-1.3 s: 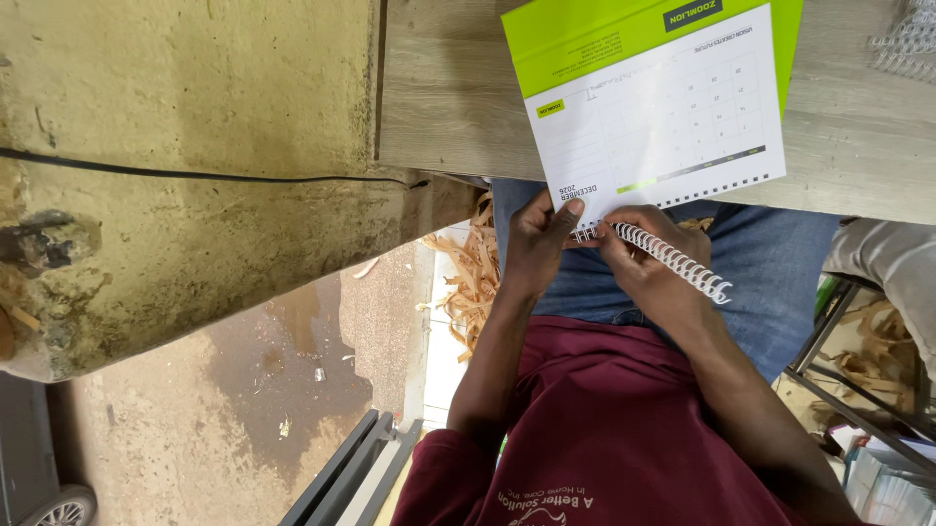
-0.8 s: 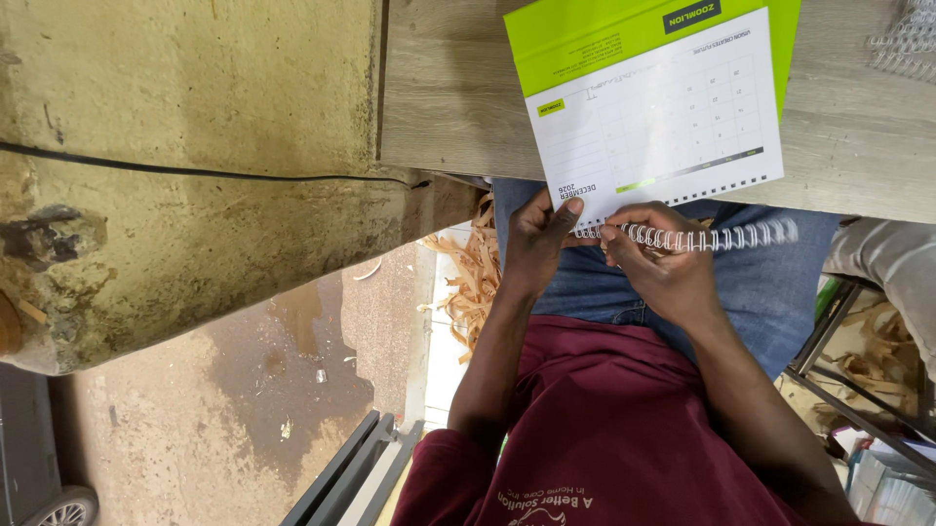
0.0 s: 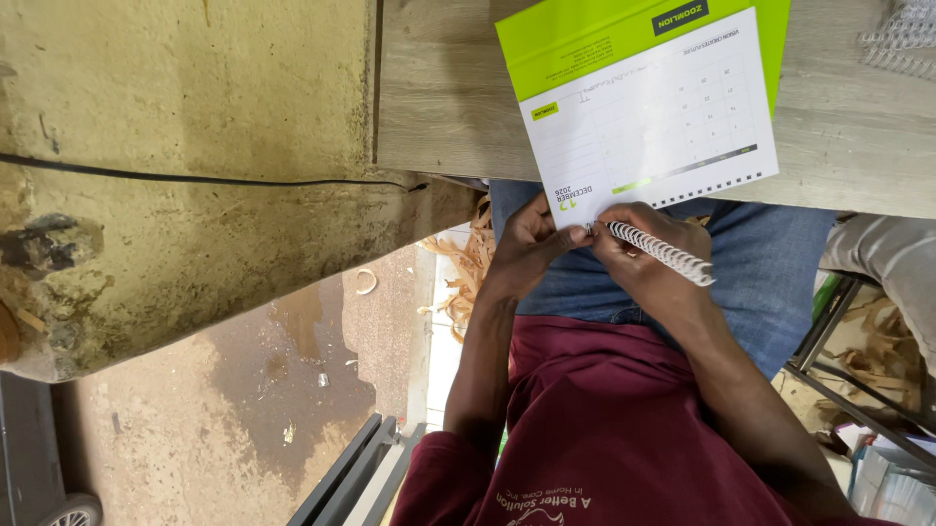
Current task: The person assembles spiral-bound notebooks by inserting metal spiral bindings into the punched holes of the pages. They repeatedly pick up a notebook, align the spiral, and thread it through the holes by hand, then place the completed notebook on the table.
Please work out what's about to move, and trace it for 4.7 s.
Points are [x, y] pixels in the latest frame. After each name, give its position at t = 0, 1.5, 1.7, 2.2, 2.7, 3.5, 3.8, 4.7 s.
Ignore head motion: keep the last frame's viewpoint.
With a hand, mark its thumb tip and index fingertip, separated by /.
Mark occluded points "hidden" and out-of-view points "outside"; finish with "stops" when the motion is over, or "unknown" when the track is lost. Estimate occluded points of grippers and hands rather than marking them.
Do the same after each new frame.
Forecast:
white calendar with green cover: [641, 99] [650, 95] [650, 100] [650, 100] [658, 93] [651, 96] [666, 100] [661, 98]
white spiral binding wire: [654, 247] [676, 204] [675, 207] [676, 203] [683, 199] [674, 210] [683, 211] [808, 162]
left hand: [583, 225]/[585, 194] [587, 226]/[583, 184] [576, 220]/[575, 168] [578, 228]/[573, 180] [594, 223]/[576, 178] [576, 216]/[570, 196] [583, 211]/[578, 199] [583, 218]/[576, 211]
right hand: [597, 223]/[607, 216] [597, 224]/[609, 217] [598, 229]/[611, 207] [603, 224]/[611, 216] [592, 208]/[606, 235] [611, 209]/[619, 228] [616, 221]/[625, 236] [798, 202]/[796, 193]

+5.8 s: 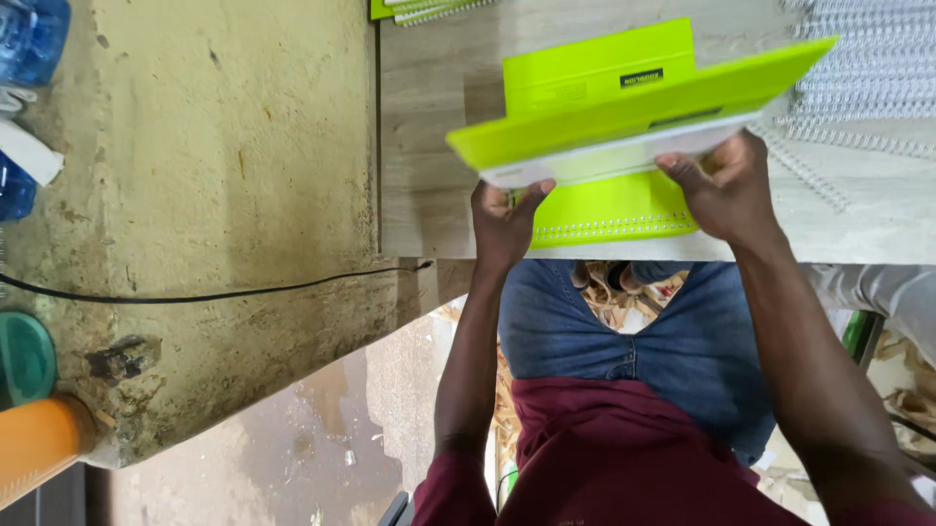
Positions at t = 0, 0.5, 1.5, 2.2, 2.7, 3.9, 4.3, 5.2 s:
white calendar with green cover: [629, 124] [630, 148] [656, 151] [644, 108] [652, 140] [591, 181] [595, 177] [599, 182]
white spiral binding wire: [797, 167] hidden hidden hidden hidden [613, 321] [627, 319] [636, 271]
left hand: [550, 184]/[543, 173] [530, 212]/[515, 177] [550, 191]/[545, 159] [570, 195]/[560, 155] [554, 258]/[564, 237] [543, 278]/[549, 267] [560, 289]/[556, 266] [563, 286]/[548, 258]
right hand: [658, 158]/[664, 159] [865, 237]/[767, 217] [707, 161]/[770, 210] [716, 155]/[724, 108] [719, 190]/[725, 128] [564, 304]/[556, 294] [561, 294]/[576, 288] [568, 277]/[591, 306]

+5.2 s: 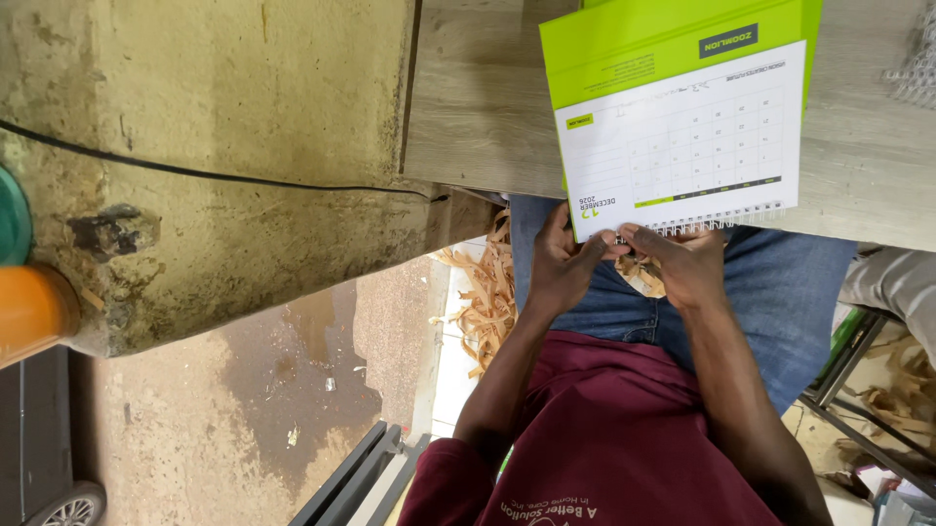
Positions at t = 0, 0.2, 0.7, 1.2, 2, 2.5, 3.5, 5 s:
white calendar with green cover: [677, 114] [677, 108] [674, 107] [676, 101] [676, 103] [667, 99] stops
white spiral binding wire: [690, 225] [688, 224] [679, 220] [678, 219] [677, 217] [670, 216] [674, 220] [669, 213]
left hand: [612, 229]/[596, 198] [607, 224]/[604, 213] [639, 212]/[638, 232] [651, 214]/[641, 196] [680, 186]/[668, 229] [684, 216]/[681, 238] [723, 228]/[713, 245] [607, 224]/[604, 230]
right hand: [616, 221]/[635, 256] [623, 211]/[635, 248] [644, 201]/[644, 246] [659, 210]/[653, 237] [701, 199]/[697, 225] [704, 202]/[703, 217] [756, 193]/[746, 218] [734, 192]/[735, 227]

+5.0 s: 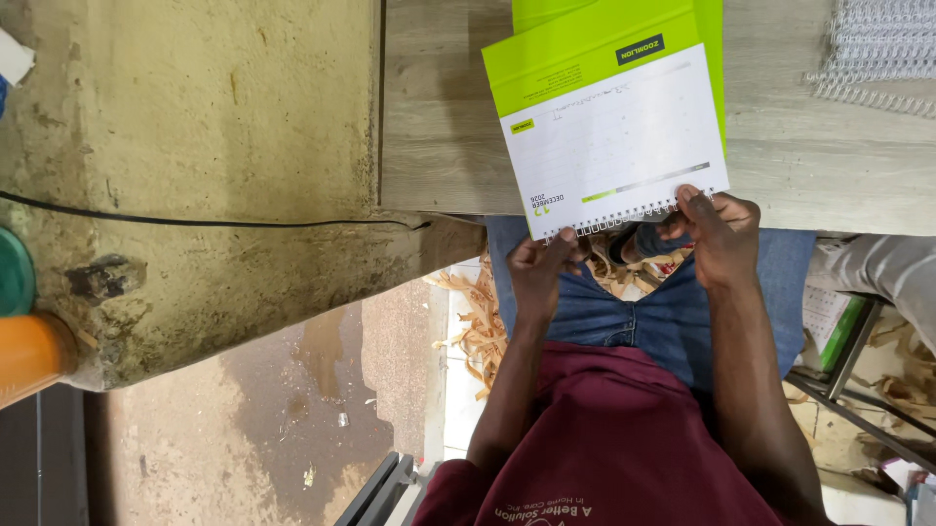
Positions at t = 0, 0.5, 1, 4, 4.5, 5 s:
white calendar with green cover: [608, 117] [613, 119] [620, 123] outside stops
white spiral binding wire: [626, 218] [644, 216] [650, 224] hidden hidden hidden
left hand: [569, 234]/[568, 240] [577, 220]/[580, 243] [563, 225]/[573, 261] outside [488, 74]/[483, 65] [736, 226]/[720, 176]
right hand: [684, 193]/[689, 225] [677, 202]/[676, 221] [609, 221]/[603, 245] unknown

